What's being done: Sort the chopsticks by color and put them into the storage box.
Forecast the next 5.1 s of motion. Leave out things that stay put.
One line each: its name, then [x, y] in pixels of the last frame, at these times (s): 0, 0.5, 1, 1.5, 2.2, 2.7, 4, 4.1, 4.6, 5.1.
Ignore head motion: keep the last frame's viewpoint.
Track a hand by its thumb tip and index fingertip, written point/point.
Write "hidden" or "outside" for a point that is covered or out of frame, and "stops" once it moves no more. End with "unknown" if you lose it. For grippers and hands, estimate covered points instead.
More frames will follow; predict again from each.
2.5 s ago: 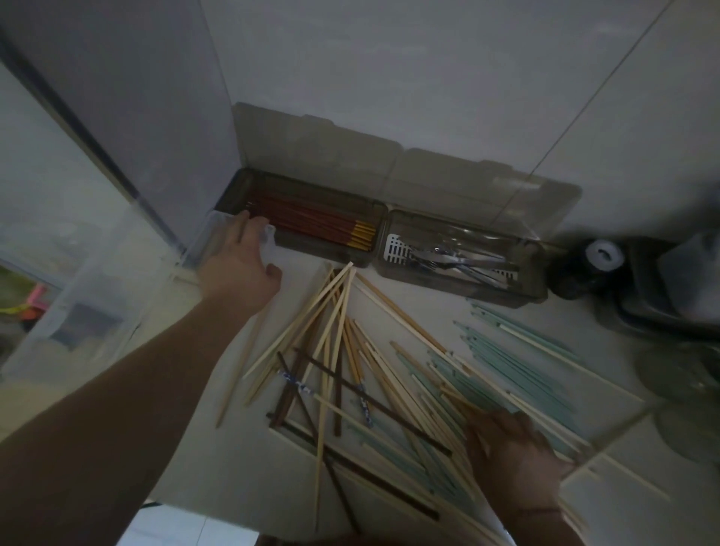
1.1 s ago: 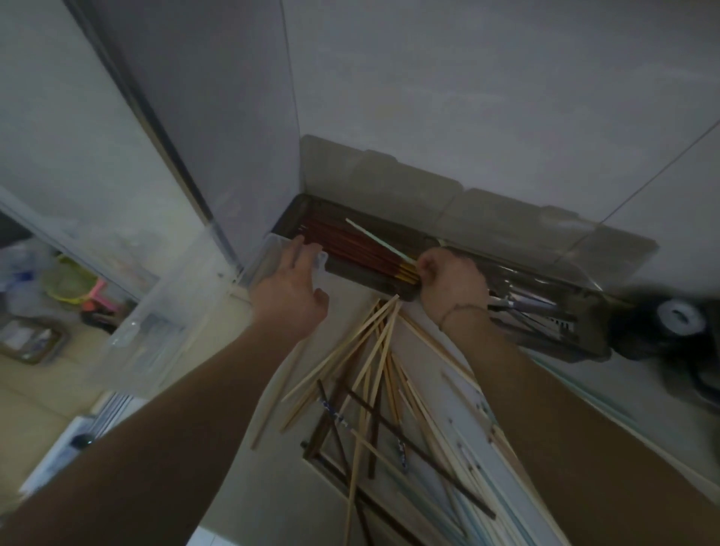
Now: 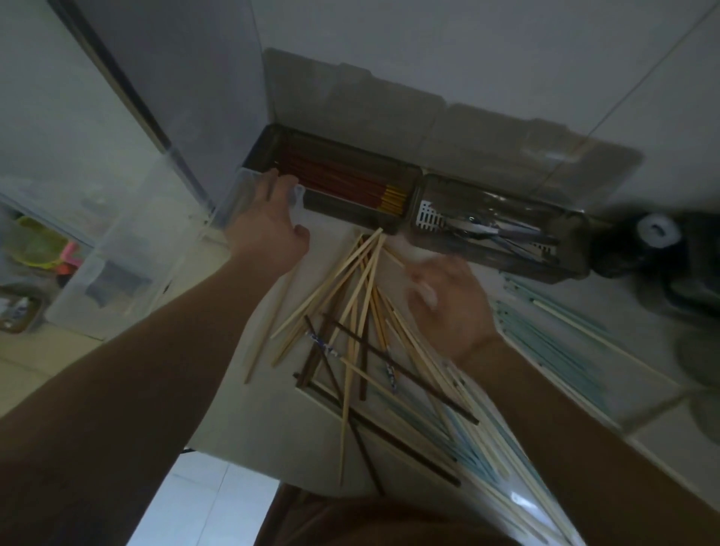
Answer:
mint green chopstick: hidden hidden hidden [486, 283] [346, 181] [356, 181] stops
mint green chopstick: hidden hidden hidden [412, 422] [412, 422] [412, 422] [427, 360] [429, 288] [364, 162] [330, 174]
right hand: [415, 287]/[405, 274] [444, 419]/[448, 424] [455, 453]/[462, 444] [486, 289]/[476, 296] [377, 199]/[356, 182] [414, 374]/[414, 379] [439, 388]/[442, 402] [450, 323]/[447, 337] [380, 181]/[374, 177] [386, 204]/[381, 197]

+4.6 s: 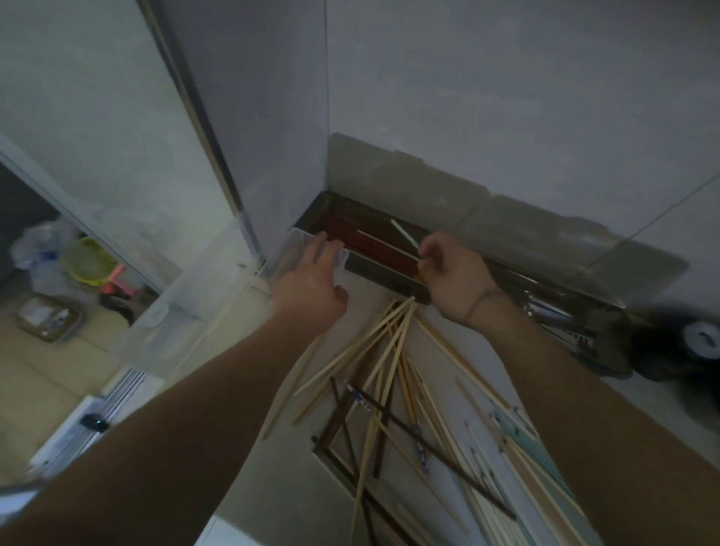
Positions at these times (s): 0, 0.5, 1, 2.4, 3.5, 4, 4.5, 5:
mint green chopstick: [408, 238] [373, 241] [382, 251] stops
mint green chopstick: hidden hidden outside [384, 254] [391, 256] stops
mint green chopstick: hidden hidden hidden hidden outside [548, 505] [463, 254] [383, 264]
right hand: [422, 257]/[417, 253] [425, 277]/[420, 269] [446, 539]/outside [409, 289]/[409, 277] outside [627, 510]/[610, 500] [509, 287]/[507, 286] [477, 291]/[481, 293]

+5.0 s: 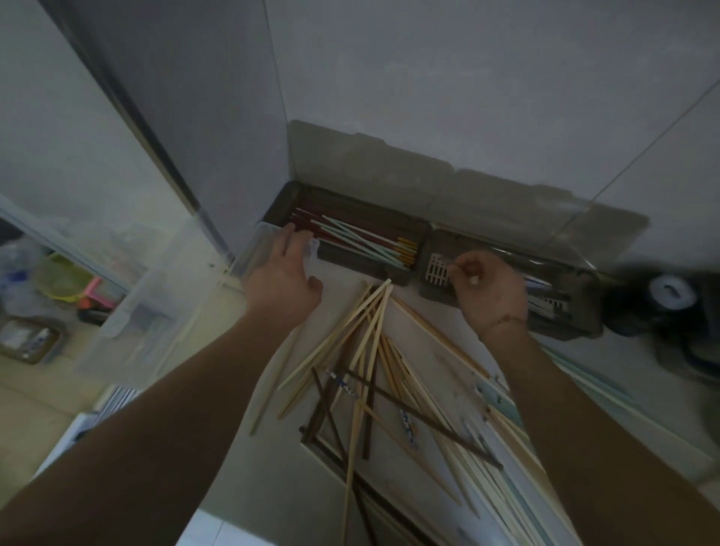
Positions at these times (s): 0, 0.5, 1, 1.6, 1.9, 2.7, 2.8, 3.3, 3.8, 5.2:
mint green chopstick: [530, 512] [530, 512] [531, 492] [516, 476] [514, 473] [354, 234] [361, 231] [361, 231] [361, 231] hidden
mint green chopstick: hidden hidden hidden hidden hidden hidden hidden [526, 427] [532, 436] [403, 257]
right hand: [449, 267]/[453, 268] [521, 517]/[523, 501] [531, 520]/[534, 517] [536, 510]/[532, 499] [546, 539]/[534, 530] [394, 264]/[373, 239] [406, 258]/[390, 245] [567, 487]/[559, 484] [568, 515]/[561, 506] [454, 294]/[443, 282]

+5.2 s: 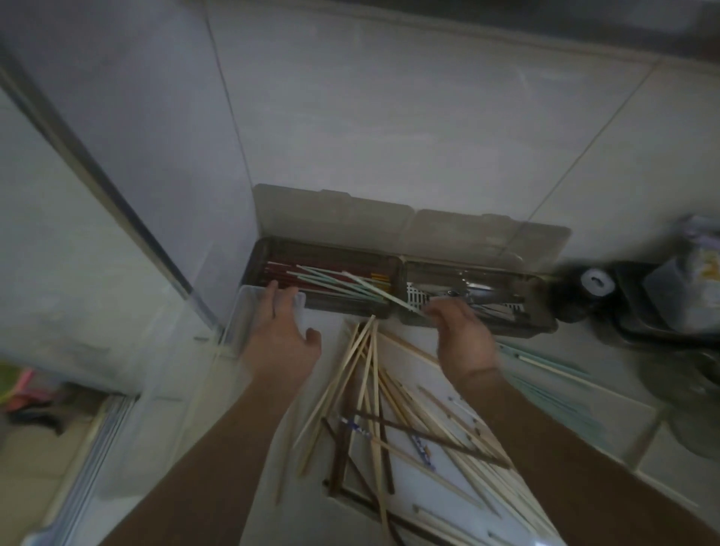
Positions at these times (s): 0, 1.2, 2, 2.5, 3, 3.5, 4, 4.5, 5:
mint green chopstick: [385, 294] [341, 287] [341, 287] [341, 287] hidden hidden hidden hidden hidden
mint green chopstick: hidden [531, 424] [526, 423] [395, 273] [346, 278] stops
mint green chopstick: hidden hidden hidden hidden hidden [514, 418] [518, 435] [495, 364] [340, 290]
right hand: [439, 320]/[427, 311] [574, 460]/[565, 459] [565, 457]/[559, 458] [440, 297]/[437, 294] [409, 279]/[403, 277] [550, 460]/[546, 446] [552, 471]/[542, 469] [512, 384]/[507, 381] [382, 287]/[372, 284]

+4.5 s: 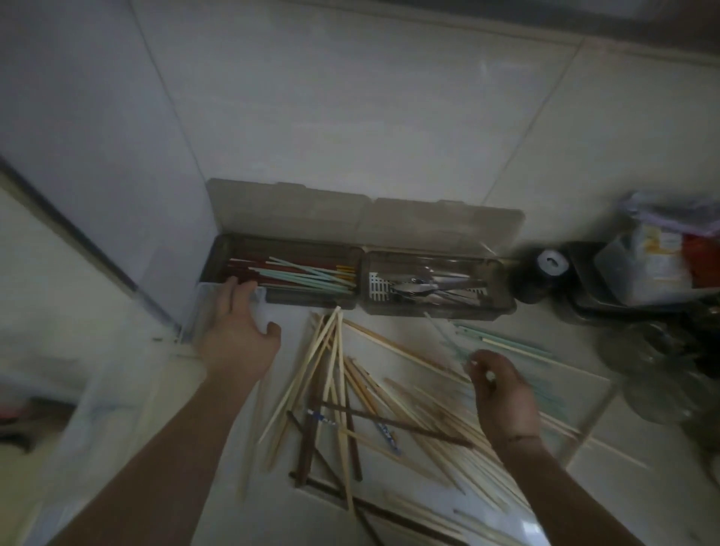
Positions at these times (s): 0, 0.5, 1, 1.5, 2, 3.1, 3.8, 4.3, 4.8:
mint green chopstick: [456, 347] [302, 283] [315, 288] [315, 288] [315, 288] hidden hidden hidden hidden
mint green chopstick: hidden hidden hidden [491, 403] [483, 407] [323, 326] [289, 286] [306, 288] [306, 288]
right hand: [472, 365]/[467, 363] [344, 277]/[333, 275] [405, 307]/[394, 303] [531, 424]/[527, 424] [516, 433]/[507, 425] [355, 322]/[347, 324] [308, 292]/[317, 294] [499, 415]/[501, 394] [503, 425]/[503, 419]

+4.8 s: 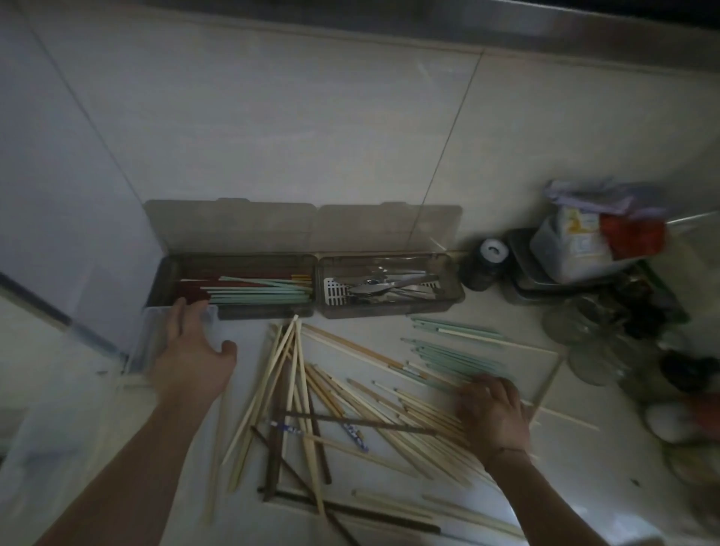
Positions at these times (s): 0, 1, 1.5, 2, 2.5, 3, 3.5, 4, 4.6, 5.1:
mint green chopstick: [431, 379] [261, 296] [263, 299] [263, 299] hidden hidden hidden hidden hidden hidden
mint green chopstick: hidden hidden hidden [446, 353] [448, 351] [409, 320] [261, 293] [258, 295] [258, 295] hidden
bunch of mint green chopsticks: [458, 329] [458, 329] [458, 329] [458, 329] [458, 329] [458, 329] [458, 329] [448, 325] [428, 353] [273, 294]
right hand: [461, 408]/[462, 402] [303, 290]/[287, 288] [436, 344]/[438, 330] [442, 420]/[456, 381] [498, 379]/[489, 361] [451, 326]/[449, 329] [302, 280]/[292, 271] [468, 322]/[465, 319] [458, 348]/[455, 351] [322, 296]/[305, 288]

